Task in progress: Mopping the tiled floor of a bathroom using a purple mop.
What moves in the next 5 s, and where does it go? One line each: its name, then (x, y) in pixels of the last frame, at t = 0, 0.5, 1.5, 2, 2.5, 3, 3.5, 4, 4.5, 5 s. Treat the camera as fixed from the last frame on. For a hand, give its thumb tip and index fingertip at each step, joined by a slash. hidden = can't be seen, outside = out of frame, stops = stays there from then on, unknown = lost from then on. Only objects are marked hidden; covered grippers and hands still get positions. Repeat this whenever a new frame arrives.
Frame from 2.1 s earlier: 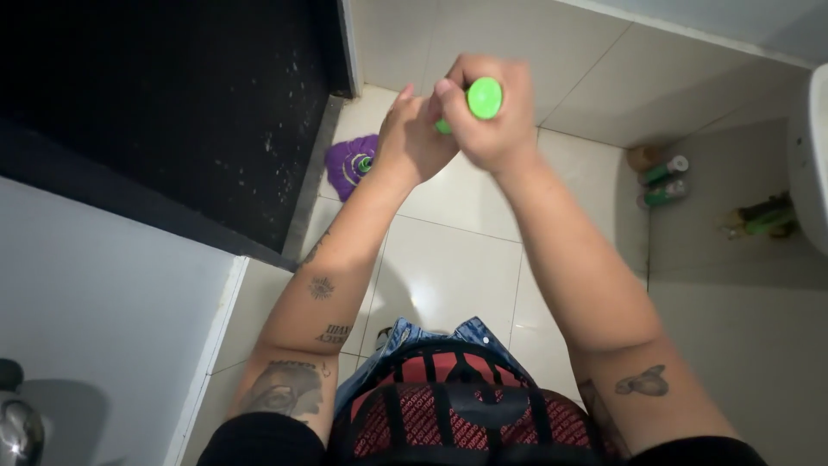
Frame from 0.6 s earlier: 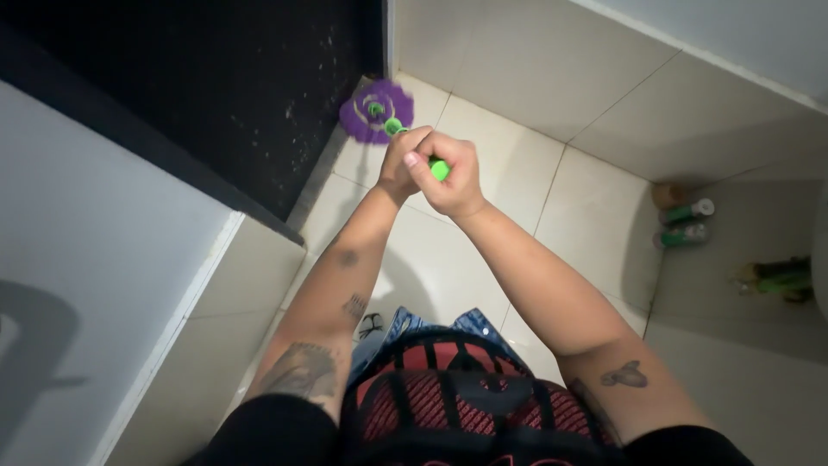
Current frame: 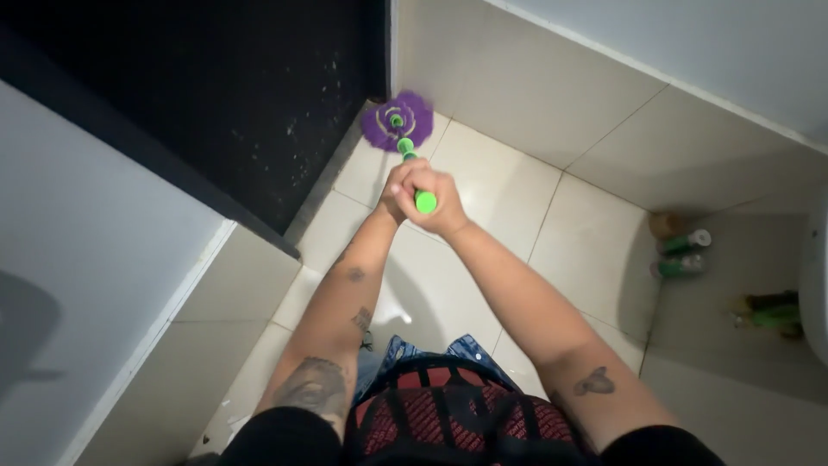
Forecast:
purple mop with green handle: (399, 124) (383, 186) (382, 186) (385, 162) (391, 141) (390, 157) (383, 178) (390, 159) (410, 141) (433, 130)
left hand: (426, 175)/(422, 184) (466, 150)/(454, 134) (461, 170)/(450, 166) (452, 176)/(446, 172) (440, 169)/(439, 167) (444, 174)/(451, 164) (466, 182)/(459, 175) (440, 178)/(443, 185) (456, 175)/(450, 179) (464, 176)/(464, 175)
right hand: (396, 187)/(413, 197) (429, 137)/(445, 157) (415, 166)/(433, 180) (417, 186)/(431, 196) (402, 178)/(416, 187) (402, 166)/(419, 181) (417, 160)/(434, 181) (393, 171)/(415, 190) (407, 157)/(425, 175) (431, 171)/(444, 184)

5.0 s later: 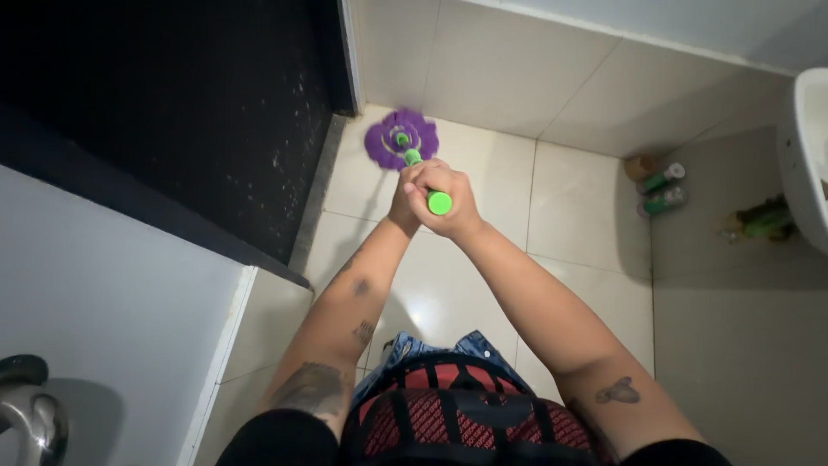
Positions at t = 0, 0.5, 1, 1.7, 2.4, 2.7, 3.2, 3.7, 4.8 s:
purple mop with green handle: (404, 142) (391, 163) (393, 182) (413, 156) (437, 178) (419, 240) (387, 253) (364, 233) (339, 271)
left hand: (444, 180)/(443, 179) (455, 172)/(446, 168) (465, 176)/(457, 170) (451, 172)/(453, 171) (496, 185)/(490, 179) (513, 206)/(507, 194) (477, 207)/(469, 196) (442, 210)/(433, 202) (396, 260)/(386, 267)
right hand: (410, 184)/(426, 195) (420, 163)/(436, 175) (421, 165)/(439, 181) (414, 165)/(431, 177) (464, 194)/(480, 200) (484, 205)/(501, 215) (436, 218)/(465, 226) (404, 226)/(430, 233) (350, 304)/(378, 300)

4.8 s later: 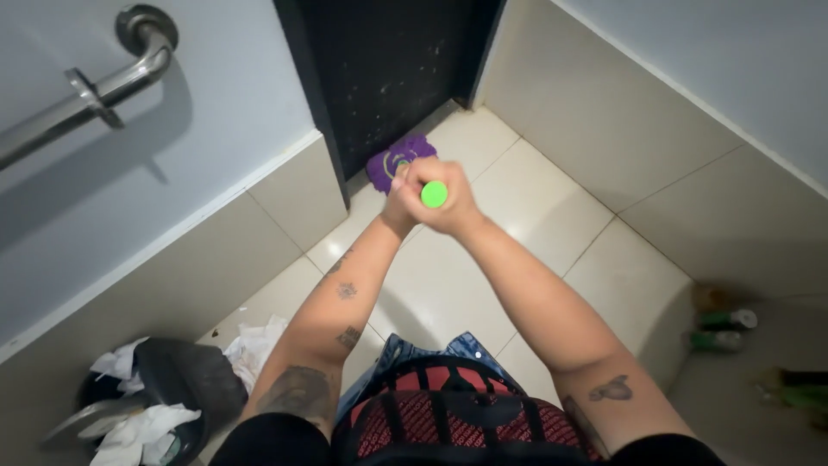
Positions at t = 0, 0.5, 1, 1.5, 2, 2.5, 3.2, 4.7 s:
purple mop with green handle: (399, 164) (380, 193) (375, 215) (374, 196) (397, 181) (390, 197) (380, 221) (408, 238)
left hand: (446, 191)/(434, 194) (464, 170)/(451, 169) (435, 166)/(446, 161) (450, 188)/(446, 171) (447, 203)/(441, 198) (431, 217)/(433, 217) (439, 202)/(429, 202) (478, 221)/(470, 215)
right hand: (398, 184)/(422, 195) (412, 165)/(435, 176) (395, 184)/(420, 177) (385, 178)/(416, 193) (403, 198)/(424, 209) (397, 234)/(415, 240) (402, 232)/(424, 235) (446, 231)/(465, 238)

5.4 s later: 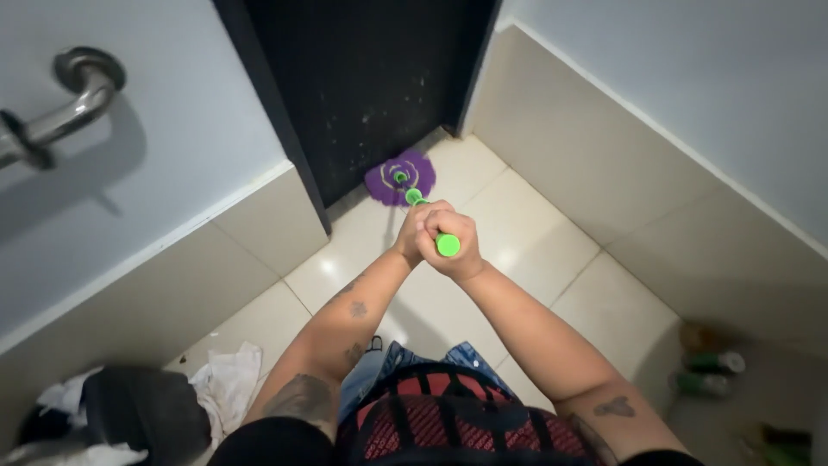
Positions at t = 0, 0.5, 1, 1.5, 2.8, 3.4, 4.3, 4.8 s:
purple mop with green handle: (402, 180) (397, 189) (406, 178) (436, 151) (470, 182) (486, 190) (511, 177) (522, 205)
left hand: (453, 225)/(452, 220) (477, 202)/(472, 193) (491, 192)/(481, 128) (491, 197)/(498, 170) (546, 218)/(546, 208) (558, 224)/(554, 217) (533, 250)/(538, 239) (546, 268)/(551, 259)
right hand: (419, 221)/(433, 232) (433, 182)/(448, 198) (457, 154)/(475, 170) (443, 182)/(462, 187) (522, 177)/(533, 201) (536, 179)/(547, 205) (509, 224)/(517, 239) (518, 241)/(525, 262)

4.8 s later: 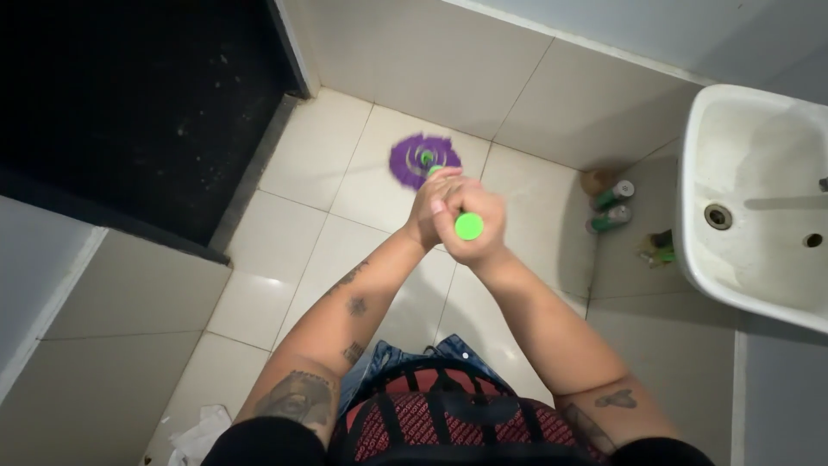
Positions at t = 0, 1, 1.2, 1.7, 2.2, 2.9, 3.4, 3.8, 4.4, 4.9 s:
purple mop with green handle: (427, 160) (462, 186) (474, 188) (507, 159) (533, 156) (482, 151) (422, 163) (391, 177) (369, 165) (340, 136)
left hand: (473, 207)/(474, 196) (542, 200)/(545, 188) (550, 202)/(543, 201) (538, 222)/(542, 210) (531, 231)/(532, 222) (500, 213)/(499, 206) (476, 195)/(478, 190) (480, 207)/(474, 200) (448, 196)/(444, 191) (414, 170)/(405, 164)
right hand: (437, 202)/(453, 218) (506, 170)/(530, 191) (524, 185)/(540, 203) (519, 208)/(529, 218) (511, 227)/(520, 230) (483, 219)/(488, 217) (455, 204)/(466, 202) (449, 208)/(442, 200) (416, 205)/(404, 199) (386, 175)/(379, 172)

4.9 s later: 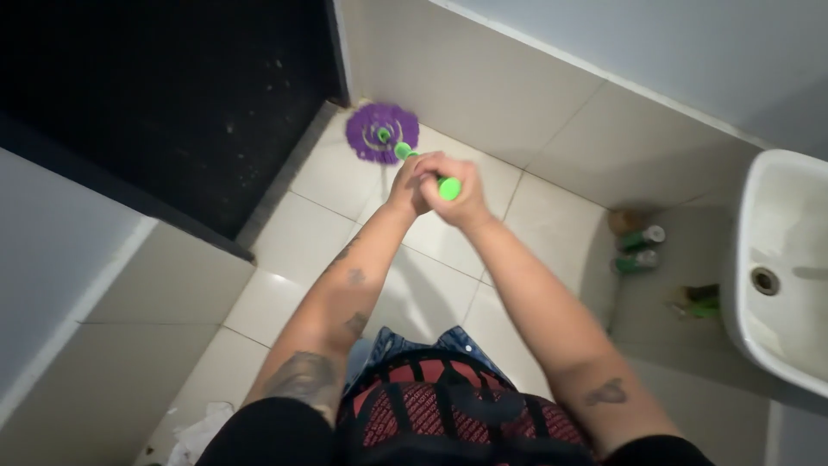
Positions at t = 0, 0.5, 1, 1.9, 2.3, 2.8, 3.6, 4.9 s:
purple mop with green handle: (386, 136) (382, 158) (350, 174) (339, 124) (333, 165) (340, 167) (360, 140) (364, 180)
left hand: (451, 178)/(443, 171) (458, 186)/(455, 177) (432, 183)/(426, 179) (393, 183)/(381, 184) (424, 167)/(417, 161) (430, 150)/(420, 143) (418, 202)/(406, 197) (434, 252)/(424, 248)
right hand: (426, 179)/(420, 175) (430, 168)/(427, 171) (404, 171)/(394, 171) (351, 194)/(369, 201) (377, 163)/(398, 182) (368, 138)/(396, 157) (375, 213)/(388, 222) (408, 286)/(426, 288)

